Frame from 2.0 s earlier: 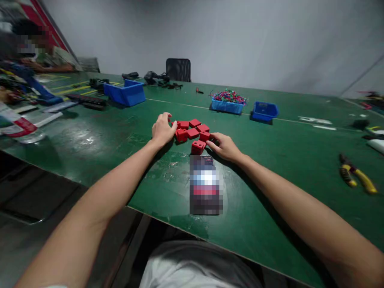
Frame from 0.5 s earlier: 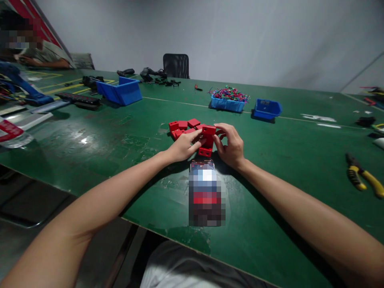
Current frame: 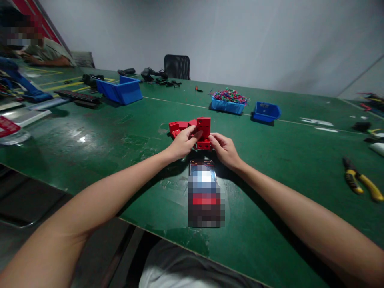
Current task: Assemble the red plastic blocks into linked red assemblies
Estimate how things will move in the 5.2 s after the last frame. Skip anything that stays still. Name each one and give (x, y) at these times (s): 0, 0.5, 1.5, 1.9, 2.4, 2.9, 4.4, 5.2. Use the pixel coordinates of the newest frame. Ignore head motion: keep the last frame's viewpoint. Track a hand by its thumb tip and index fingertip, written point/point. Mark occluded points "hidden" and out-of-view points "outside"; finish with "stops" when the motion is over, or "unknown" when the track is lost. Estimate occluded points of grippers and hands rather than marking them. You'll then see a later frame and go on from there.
red plastic block: (203, 128) (204, 130) (202, 132) (202, 132) (202, 131) (203, 132) (205, 137) (205, 136)
left hand: (204, 133)/(207, 131) (202, 135)/(206, 135) (202, 142)/(205, 140) stops
right hand: (209, 137)/(204, 137) (208, 140)/(202, 141) (207, 142)/(200, 144) (206, 142)/(199, 143) (206, 142)/(199, 142) (206, 142)/(199, 142) (207, 142)/(204, 134) (208, 144)/(207, 139)

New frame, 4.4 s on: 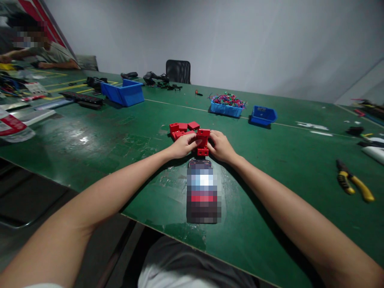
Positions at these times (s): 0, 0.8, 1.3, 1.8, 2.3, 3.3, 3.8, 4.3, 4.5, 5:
red plastic block: hidden (210, 139) (210, 139) (212, 139) (215, 135) stops
right hand: (206, 143)/(203, 136) (206, 145)/(206, 141) (206, 145)/(205, 135) (206, 146)/(206, 137) (208, 139)/(215, 131) (212, 132)/(216, 130) (215, 129)/(214, 134) (217, 127)/(215, 134) (217, 128)/(215, 135) (220, 126)/(218, 133)

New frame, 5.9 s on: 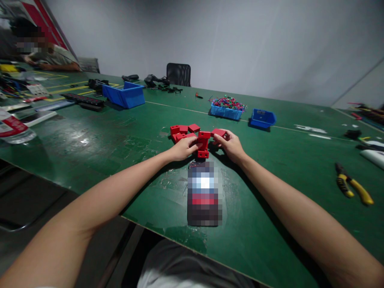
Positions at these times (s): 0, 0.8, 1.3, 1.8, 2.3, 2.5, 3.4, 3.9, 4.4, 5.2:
red plastic block: (219, 134) (219, 138) (220, 138) (217, 137) (213, 138) (211, 140) (211, 142) (210, 143) (210, 143) (209, 140)
right hand: (214, 135)/(215, 133) (219, 130)/(219, 135) (224, 125)/(218, 135) (220, 130)/(219, 134) (216, 136)/(215, 135) (213, 137)/(215, 138) (215, 138)/(215, 137) (213, 141)/(211, 139) (210, 146)/(208, 137) (205, 148)/(209, 133)

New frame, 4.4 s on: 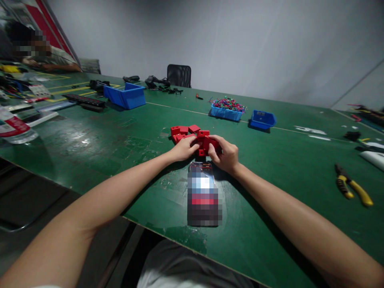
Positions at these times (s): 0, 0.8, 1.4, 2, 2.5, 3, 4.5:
right hand: (210, 147)/(208, 139) (205, 149)/(209, 134) (205, 151)/(210, 130) (205, 151)/(212, 132) (206, 150)/(207, 134) (210, 148)/(209, 133) (205, 150)/(208, 131)

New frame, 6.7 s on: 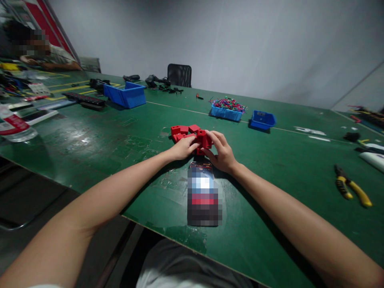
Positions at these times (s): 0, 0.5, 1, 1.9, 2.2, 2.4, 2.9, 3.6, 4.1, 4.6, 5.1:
left hand: (199, 144)/(200, 146) (200, 144)/(199, 147) (200, 144)/(202, 144) (200, 144)/(199, 147) (200, 144)/(200, 146) (200, 144)/(199, 146) (198, 145)/(200, 145) (199, 145)/(200, 145) (199, 145)/(201, 145) (195, 137)/(194, 139) (186, 144)/(182, 136)
right hand: (205, 150)/(206, 131) (205, 148)/(206, 131) (204, 149)/(207, 132) (205, 147)/(205, 140) (207, 144)/(202, 139) (206, 144)/(200, 142) (207, 143)/(204, 144) (206, 143)/(211, 145) stops

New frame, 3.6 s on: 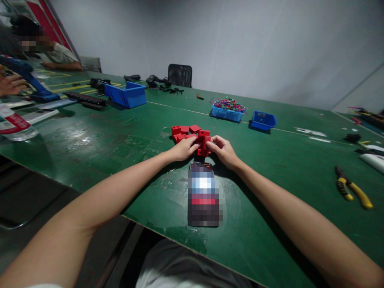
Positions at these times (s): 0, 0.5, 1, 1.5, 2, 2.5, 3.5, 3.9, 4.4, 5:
red plastic block: (194, 129) (194, 129) (194, 129) (194, 129) (194, 129) (194, 129) (194, 129) (194, 129) (196, 126) (203, 133)
red plastic block: (176, 130) (176, 130) (176, 130) (178, 130) (181, 130) (180, 126) (167, 132) stops
left hand: (199, 145)/(201, 145) (199, 145)/(201, 145) (196, 137)/(195, 140) (187, 144)/(183, 136) (192, 134)/(184, 134) (190, 139)/(185, 135) (194, 146)/(194, 139) (193, 145)/(191, 136) (196, 134)/(194, 123) (201, 142)/(204, 131)
right hand: (207, 143)/(212, 146) (207, 143)/(211, 145) (207, 143)/(211, 146) (207, 141)/(210, 146) (208, 141)/(209, 140) (208, 140)/(209, 138) (208, 140)/(209, 139) (208, 140)/(209, 138) (208, 140)/(208, 132) (211, 139)/(203, 133)

